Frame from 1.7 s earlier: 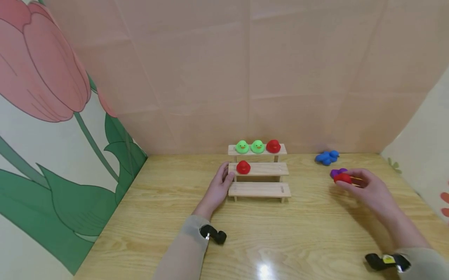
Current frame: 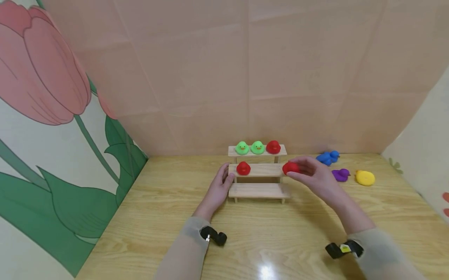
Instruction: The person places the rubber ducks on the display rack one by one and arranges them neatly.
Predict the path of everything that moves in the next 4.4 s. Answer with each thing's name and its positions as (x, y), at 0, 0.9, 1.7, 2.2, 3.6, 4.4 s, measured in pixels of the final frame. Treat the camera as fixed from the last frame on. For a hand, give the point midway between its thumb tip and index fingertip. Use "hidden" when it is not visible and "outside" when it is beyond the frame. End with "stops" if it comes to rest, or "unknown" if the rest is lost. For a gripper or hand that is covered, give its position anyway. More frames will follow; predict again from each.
red rubber duck: (291, 168) (267, 168) (260, 168) stops
right hand: (298, 168) (272, 168) (265, 167) (264, 167) (266, 166) (282, 167)

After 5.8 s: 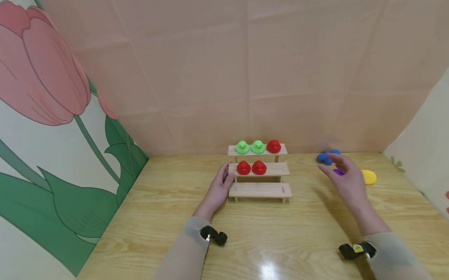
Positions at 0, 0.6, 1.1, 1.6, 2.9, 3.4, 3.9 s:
purple rubber duck: (339, 172) (339, 172) (339, 172) (341, 173) (330, 175) (327, 178) (327, 178)
right hand: (333, 159) (346, 161) (347, 165) (346, 168) (338, 172) (335, 174) (334, 174)

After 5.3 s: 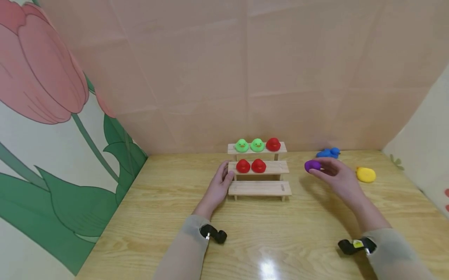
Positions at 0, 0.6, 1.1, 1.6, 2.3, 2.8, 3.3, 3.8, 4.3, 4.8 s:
purple rubber duck: (313, 166) (303, 162) (292, 162) (285, 163) (278, 164) stops
right hand: (321, 165) (311, 161) (301, 161) (292, 163) (285, 164) (282, 164) (282, 164) (283, 163) (283, 162) (295, 157)

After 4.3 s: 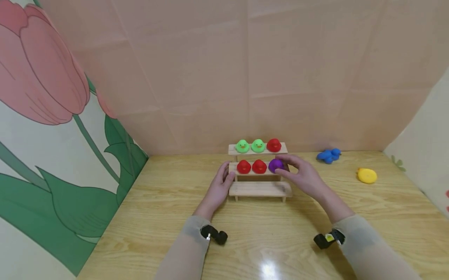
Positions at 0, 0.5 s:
right hand: (284, 163) (296, 158)

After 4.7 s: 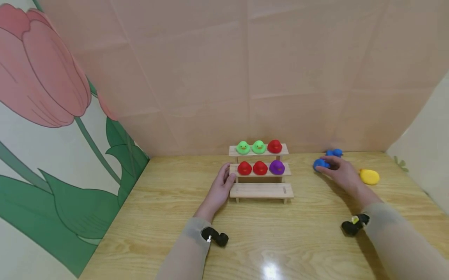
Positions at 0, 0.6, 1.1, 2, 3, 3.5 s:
blue rubber duck: (321, 165) (324, 165) (320, 167) (319, 170) (319, 170) (313, 173)
right hand: (328, 162) (325, 163) (324, 165) (326, 166) (328, 169) (322, 173)

